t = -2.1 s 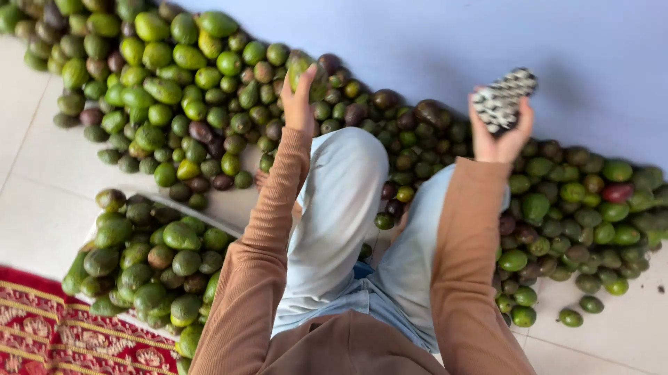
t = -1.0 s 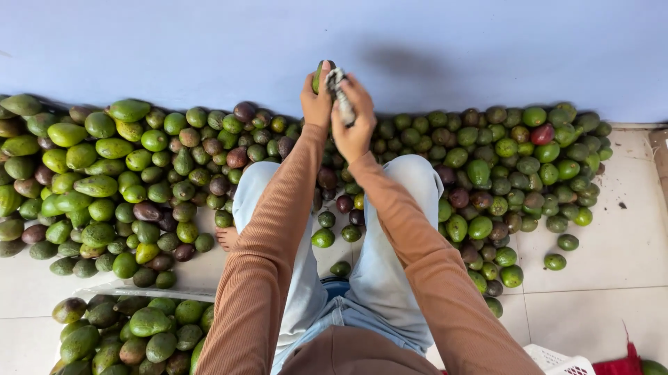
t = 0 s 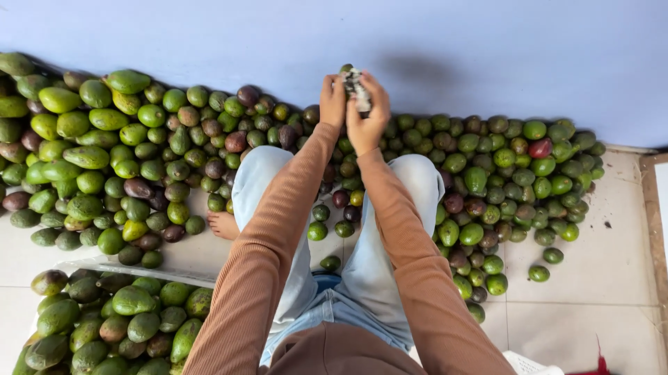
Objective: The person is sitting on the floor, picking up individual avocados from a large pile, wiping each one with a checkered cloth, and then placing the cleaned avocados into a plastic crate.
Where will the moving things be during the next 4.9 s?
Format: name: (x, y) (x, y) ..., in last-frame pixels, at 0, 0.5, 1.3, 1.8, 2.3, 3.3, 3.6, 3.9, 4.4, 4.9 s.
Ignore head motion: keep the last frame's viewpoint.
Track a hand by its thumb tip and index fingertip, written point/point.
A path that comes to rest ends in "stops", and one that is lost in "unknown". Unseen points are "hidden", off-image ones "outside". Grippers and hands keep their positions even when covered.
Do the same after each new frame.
black and white checkered cloth: (357, 90) (384, 85) (395, 90) (375, 94) (358, 89) (382, 94) (365, 96) (370, 96) (367, 96) (382, 94)
mottled green avocado: (344, 81) (358, 94) (365, 105) (349, 92) (338, 89) (355, 101) (344, 89) (344, 92) (342, 87) (355, 97)
left hand: (342, 73)/(344, 78) (373, 90)/(365, 85) (382, 101)/(370, 95) (361, 80)/(353, 81) (339, 72)/(336, 82) (372, 97)/(359, 93) (347, 77)/(345, 83) (355, 77)/(350, 82) (355, 76)/(341, 70) (372, 93)/(361, 83)
right hand: (353, 92)/(359, 78) (379, 87)/(383, 75) (388, 91)/(392, 82) (372, 97)/(379, 85) (358, 93)/(362, 80) (378, 99)/(385, 85) (363, 101)/(370, 89) (368, 98)/(373, 86) (365, 100)/(369, 88) (375, 96)/(382, 84)

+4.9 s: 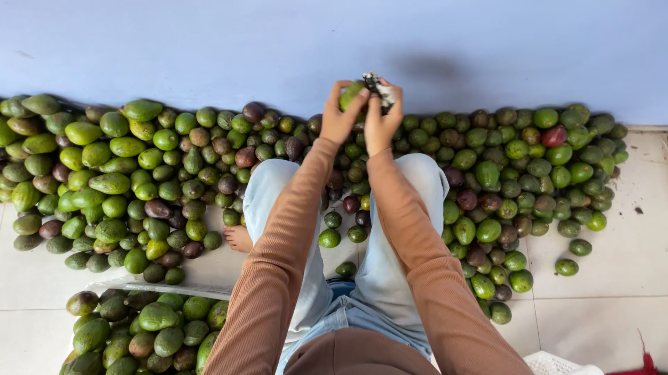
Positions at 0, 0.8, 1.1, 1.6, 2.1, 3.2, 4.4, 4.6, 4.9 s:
black and white checkered cloth: (380, 92) (368, 97) (363, 100) (376, 92) (376, 95) (383, 97) (358, 109) (392, 100) (352, 115)
mottled green avocado: (354, 98) (346, 94) (342, 89) (353, 102) (351, 100) (360, 106) (348, 96) (363, 109) (353, 97)
left hand: (369, 91)/(358, 83) (352, 85)/(346, 84) (351, 84)/(346, 84) (356, 96)/(351, 91) (361, 97)/(348, 88) (357, 97)/(359, 102) (350, 92)/(352, 94) (375, 108)/(363, 98) (344, 89)/(348, 93)
right hand: (373, 95)/(379, 81) (367, 100)/(374, 87) (361, 106)/(366, 92) (372, 96)/(377, 84) (372, 101)/(378, 89) (381, 102)/(386, 89) (359, 115)/(362, 102) (388, 104)/(395, 93) (351, 119)/(356, 106)

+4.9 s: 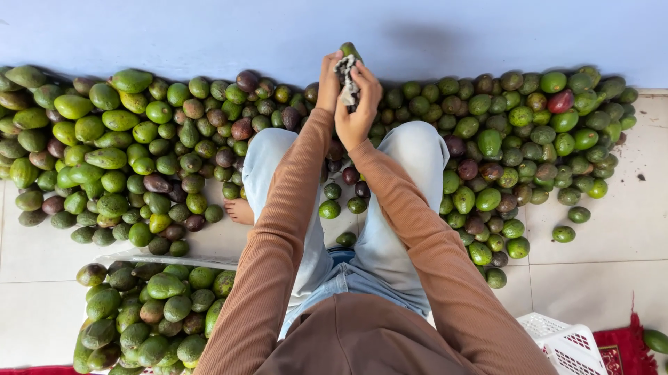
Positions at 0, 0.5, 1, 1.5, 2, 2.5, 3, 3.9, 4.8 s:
black and white checkered cloth: (348, 81) (351, 78) (363, 63) (379, 65) (432, 90) (468, 100) (473, 107) (505, 107) (469, 78)
mottled green avocado: (349, 63) (342, 63) (341, 57) (353, 77) (160, 272) (153, 362) hidden hidden hidden
left hand: (339, 54)/(344, 58) (345, 52)/(345, 67) (350, 57)/(340, 51) (354, 65)/(352, 74) (169, 254)/(145, 260) (141, 355)/outside outside (228, 151)/(220, 148) (259, 107)/(236, 101)
right hand: (346, 86)/(351, 72) (354, 85)/(355, 69) (362, 71)/(364, 54) (376, 72)/(384, 56) (446, 88)/(442, 84) (483, 99)/(478, 93) (488, 108)/(481, 99) (519, 103)/(513, 90) (474, 71)/(480, 68)

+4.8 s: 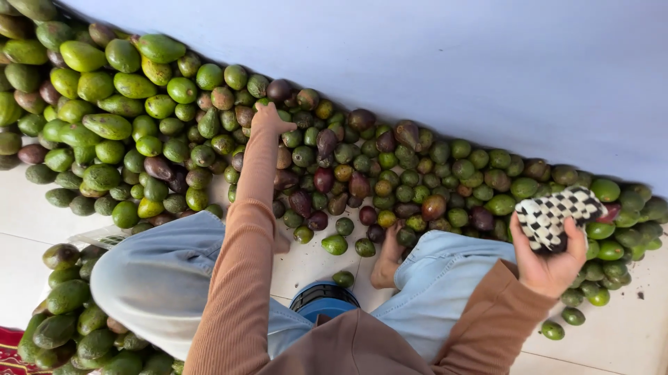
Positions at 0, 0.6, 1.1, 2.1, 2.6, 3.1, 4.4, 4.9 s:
black and white checkered cloth: (555, 217) (485, 185) (420, 188) (468, 159) (443, 168) (426, 160) (426, 147) (414, 160)
smooth oblong green avocado: (263, 105) (367, 135) (392, 157) (439, 171) (411, 148) (397, 131) (401, 136) (394, 129)
left hand: (296, 126)/(272, 109) (373, 118)/(378, 117) (407, 143)/(403, 155) (459, 163)/(455, 158) (424, 136)/(420, 139) (405, 118)/(404, 122) (425, 115)/(397, 110) (404, 115)/(404, 111)
right hand: (570, 221)/(569, 206) (484, 182)/(489, 168) (415, 188)/(433, 173) (455, 156)/(463, 148) (437, 172)/(450, 160) (420, 164)/(434, 151) (422, 149)/(432, 141) (408, 163)/(421, 155)

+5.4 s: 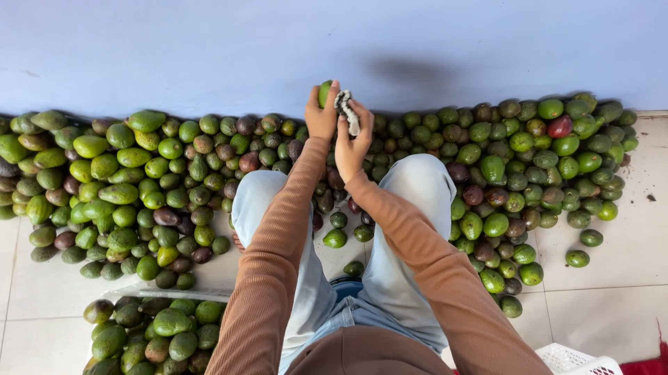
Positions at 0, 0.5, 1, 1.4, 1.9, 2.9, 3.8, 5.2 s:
black and white checkered cloth: (348, 112) (349, 100) (379, 90) (383, 85) (371, 85) (372, 90) (366, 92) (382, 107)
smooth oblong green avocado: (328, 97) (331, 94) (351, 98) (352, 99) (348, 96) (347, 97) (342, 97) (348, 148)
left hand: (338, 85)/(333, 92) (332, 83)/(333, 100) (366, 99)/(355, 92) (362, 92)/(352, 86) (352, 86)/(348, 79) (354, 86)/(355, 83) (347, 88)/(344, 81) (336, 127)/(344, 119)
right hand: (343, 114)/(349, 104) (350, 104)/(354, 91) (371, 91)/(373, 83) (373, 85)/(379, 77) (365, 88)/(371, 77) (367, 93)/(371, 85) (362, 95)/(366, 85) (382, 91)/(383, 94)

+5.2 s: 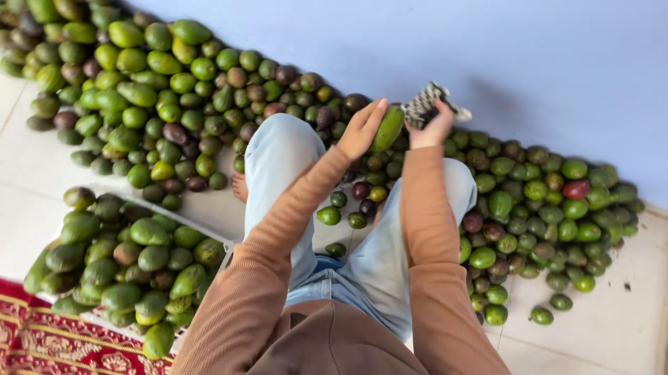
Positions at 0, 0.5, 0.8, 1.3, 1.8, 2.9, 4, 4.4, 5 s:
black and white checkered cloth: (428, 105) (479, 138) (499, 155) (523, 170) (523, 180) (508, 165) (392, 82) (386, 64) (420, 63)
smooth oblong green avocado: (387, 128) (81, 278) (100, 312) hidden hidden hidden hidden hidden hidden
round green avocado: hidden hidden hidden hidden hidden hidden (369, 74) (358, 49) (383, 64)
left hand: (385, 103)/(393, 100) (98, 267)/(71, 277) (104, 306)/(82, 319) (226, 163)/(210, 147) (420, 183)/(416, 175) (434, 142)/(438, 133) (382, 76)/(380, 64) (371, 50)/(358, 27) (399, 66)/(386, 44)
right hand: (435, 89)/(433, 94) (493, 140)/(484, 132) (515, 159)/(504, 147) (549, 179)/(534, 166) (541, 172)/(530, 176) (516, 161)/(504, 163) (391, 80)/(399, 70) (381, 65)/(387, 55) (411, 62)/(420, 56)

